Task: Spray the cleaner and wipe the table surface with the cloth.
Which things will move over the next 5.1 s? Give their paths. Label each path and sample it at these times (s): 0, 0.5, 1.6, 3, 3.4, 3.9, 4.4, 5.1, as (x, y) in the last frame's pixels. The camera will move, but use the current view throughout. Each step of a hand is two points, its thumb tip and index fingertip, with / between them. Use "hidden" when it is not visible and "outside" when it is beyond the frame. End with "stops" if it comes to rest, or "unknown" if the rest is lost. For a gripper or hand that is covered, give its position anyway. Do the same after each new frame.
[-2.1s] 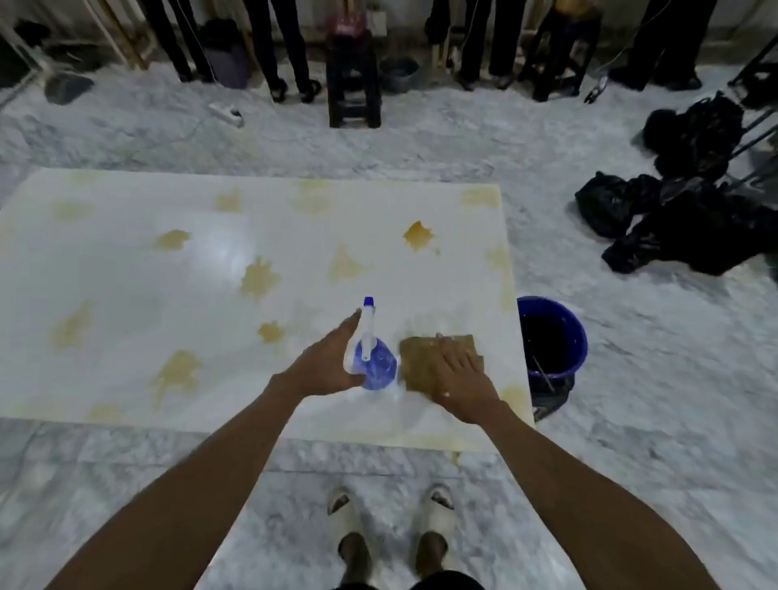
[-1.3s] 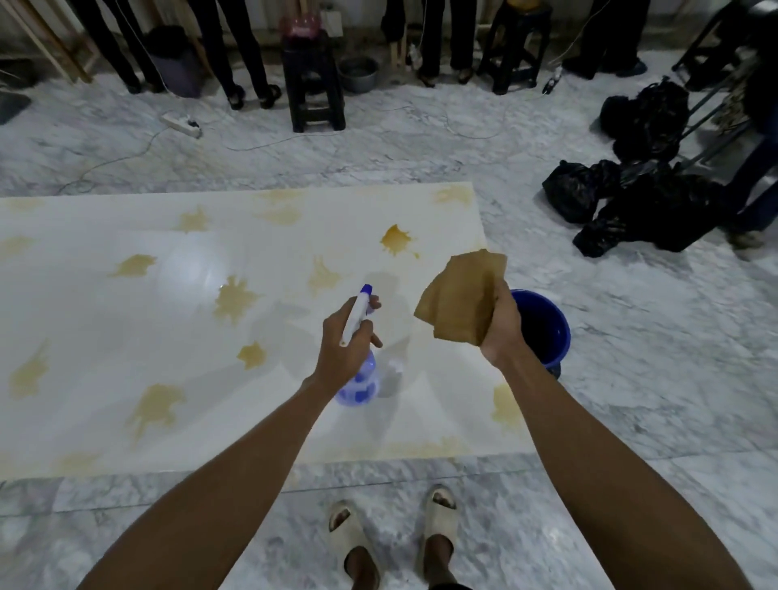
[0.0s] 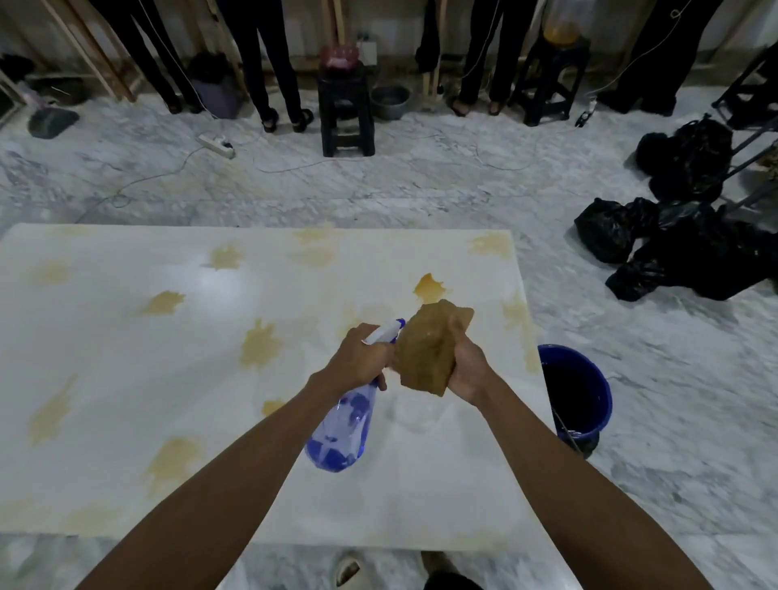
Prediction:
blue spray bottle: (346, 418) (368, 339) (272, 568) (283, 393) (235, 511) (234, 403) (232, 415) (129, 586)
brown cloth: (429, 346) (433, 262) (381, 420) (391, 310) (375, 449) (354, 258) (353, 313) (284, 467)
left hand: (394, 338)/(395, 358) (382, 278)/(392, 286) (328, 464)/(328, 479) (317, 324)/(317, 338) (287, 425)/(290, 439) (273, 328)/(275, 342) (267, 344)/(272, 354) (188, 490)/(193, 500)
right hand: (453, 318)/(421, 329) (418, 270)/(427, 253) (413, 395)/(377, 391) (371, 325)/(376, 304) (349, 472)/(356, 446) (350, 258)/(355, 270) (333, 333)/(335, 313) (294, 439)/(278, 442)

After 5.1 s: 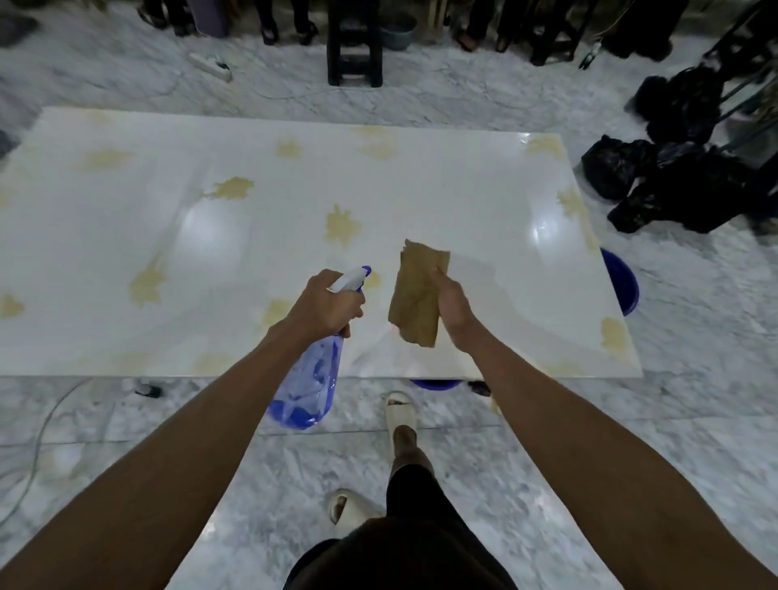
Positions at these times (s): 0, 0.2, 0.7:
blue spray bottle: (312, 372) (294, 348) (268, 252)
brown cloth: (418, 293) (392, 252) (342, 181)
left hand: (355, 296)/(353, 310) (343, 259)/(341, 278) (309, 177)/(305, 189)
right hand: (430, 267)/(410, 275) (425, 224)/(391, 226) (369, 155)/(338, 163)

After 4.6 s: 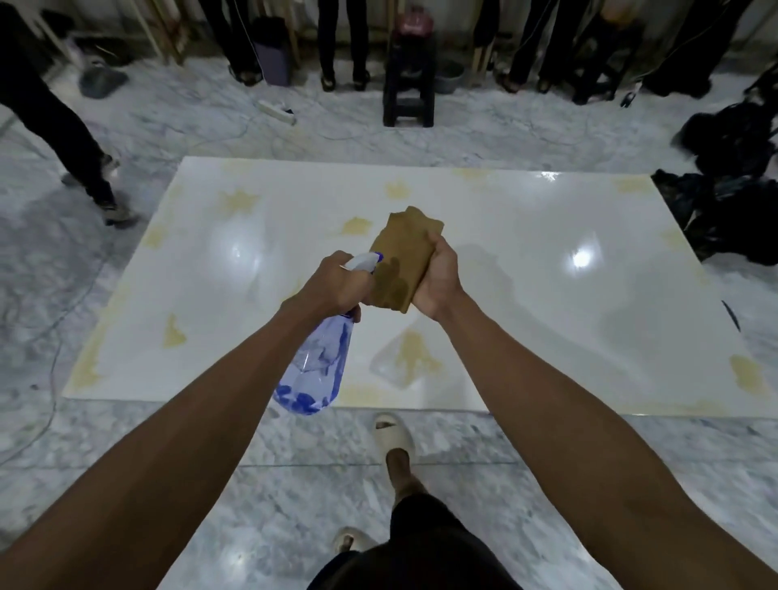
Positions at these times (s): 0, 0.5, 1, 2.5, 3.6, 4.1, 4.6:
blue spray bottle: (317, 358) (323, 282) (339, 249) (310, 322) (254, 324) (188, 369) (144, 340)
brown cloth: (402, 259) (384, 227) (409, 163) (403, 303) (350, 292) (302, 302) (252, 259)
left hand: (369, 268)/(362, 291) (360, 213)/(359, 233) (364, 195)/(364, 207) (347, 260)/(348, 270) (292, 264)/(295, 273) (238, 296)/(243, 310) (195, 257)/(196, 274)
right hand: (430, 232)/(401, 233) (400, 197)/(375, 207) (409, 164)/(411, 176) (398, 280)/(394, 293) (330, 311)/(334, 288) (322, 274)/(308, 281) (280, 233)/(249, 228)

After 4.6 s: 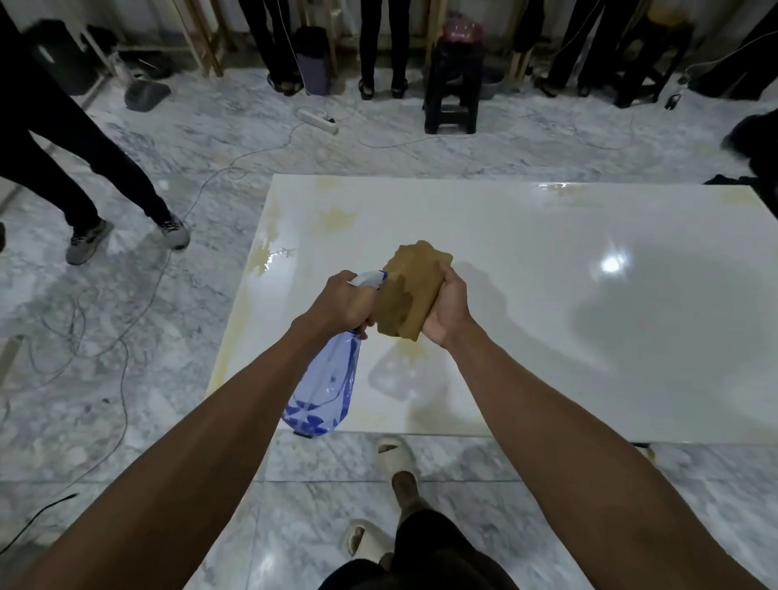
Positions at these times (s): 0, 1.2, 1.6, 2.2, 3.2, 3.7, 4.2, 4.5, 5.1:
blue spray bottle: (326, 378) (330, 313) (317, 411) (237, 411) (244, 245) (241, 276) (180, 375) (157, 412) (160, 314)
brown cloth: (410, 290) (414, 273) (413, 374) (328, 317) (323, 171) (326, 230) (299, 327) (289, 376) (272, 247)
left hand: (370, 292)/(368, 308) (354, 253)/(353, 268) (354, 343)/(356, 352) (289, 311)/(288, 334) (272, 183)/(270, 199) (270, 223)/(270, 232) (226, 301)/(226, 316) (209, 332)/(212, 346) (209, 227)/(210, 251)
right hand: (440, 263)/(407, 258) (395, 286)/(397, 268) (390, 391)/(391, 365) (357, 290)/(320, 288) (319, 174)/(323, 174) (310, 247)/(312, 229) (273, 348)/(284, 330) (262, 400)/(270, 379) (290, 219)/(272, 221)

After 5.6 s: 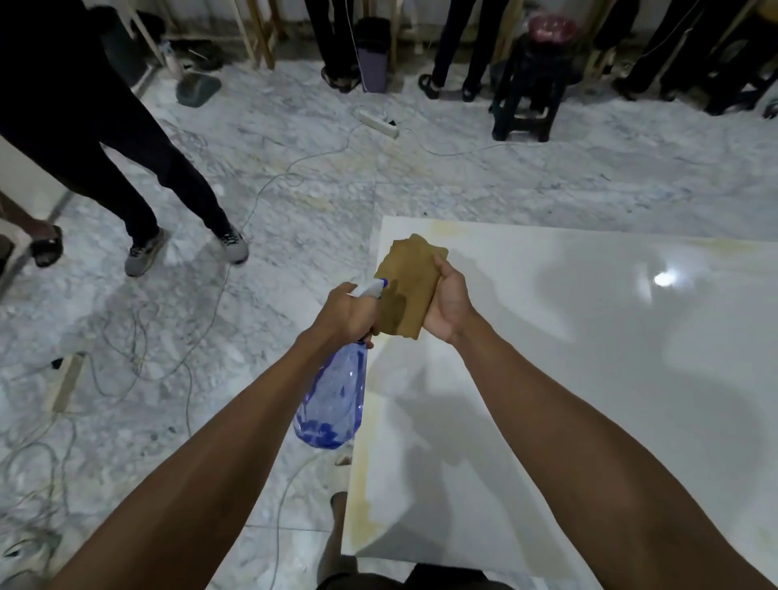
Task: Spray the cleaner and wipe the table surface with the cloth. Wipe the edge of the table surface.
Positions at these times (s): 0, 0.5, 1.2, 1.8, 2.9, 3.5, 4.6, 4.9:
blue spray bottle: (334, 389) (296, 316) (305, 304) (313, 406) outside outside (272, 323) (285, 298)
brown cloth: (407, 286) (385, 269) (404, 221) (395, 280) (365, 565) outside (393, 210) (389, 228)
left hand: (376, 289)/(374, 312) (343, 242)/(340, 264) (342, 252)/(341, 263) (347, 337)/(351, 348) outside outside (315, 248)/(316, 267) (320, 238)/(318, 255)
right hand: (436, 255)/(408, 259) (399, 232)/(383, 251) (384, 235)/(390, 220) (373, 296)/(376, 277) outside/(342, 552) outside (385, 207)/(384, 211) (365, 238)/(377, 231)

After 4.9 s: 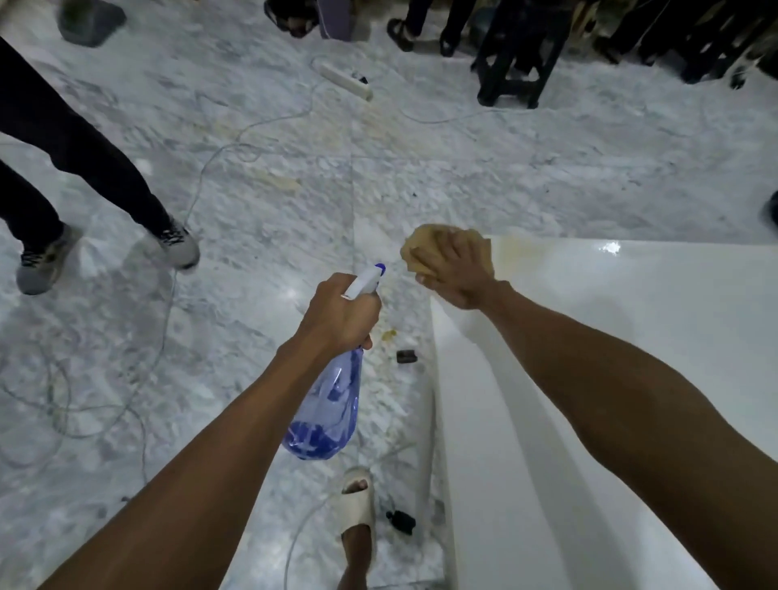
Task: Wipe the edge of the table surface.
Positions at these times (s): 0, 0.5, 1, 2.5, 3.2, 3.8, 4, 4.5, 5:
blue spray bottle: (327, 395) (337, 382) (360, 473) outside outside outside outside outside outside
brown cloth: (442, 251) (450, 257) (457, 307) outside outside outside outside outside outside
left hand: (372, 291)/(367, 315) (375, 290)/(370, 310) (394, 377)/(394, 391) outside outside outside unknown
right hand: (414, 269)/(419, 251) (417, 240)/(441, 216) (425, 291)/(449, 260) outside outside outside outside outside outside

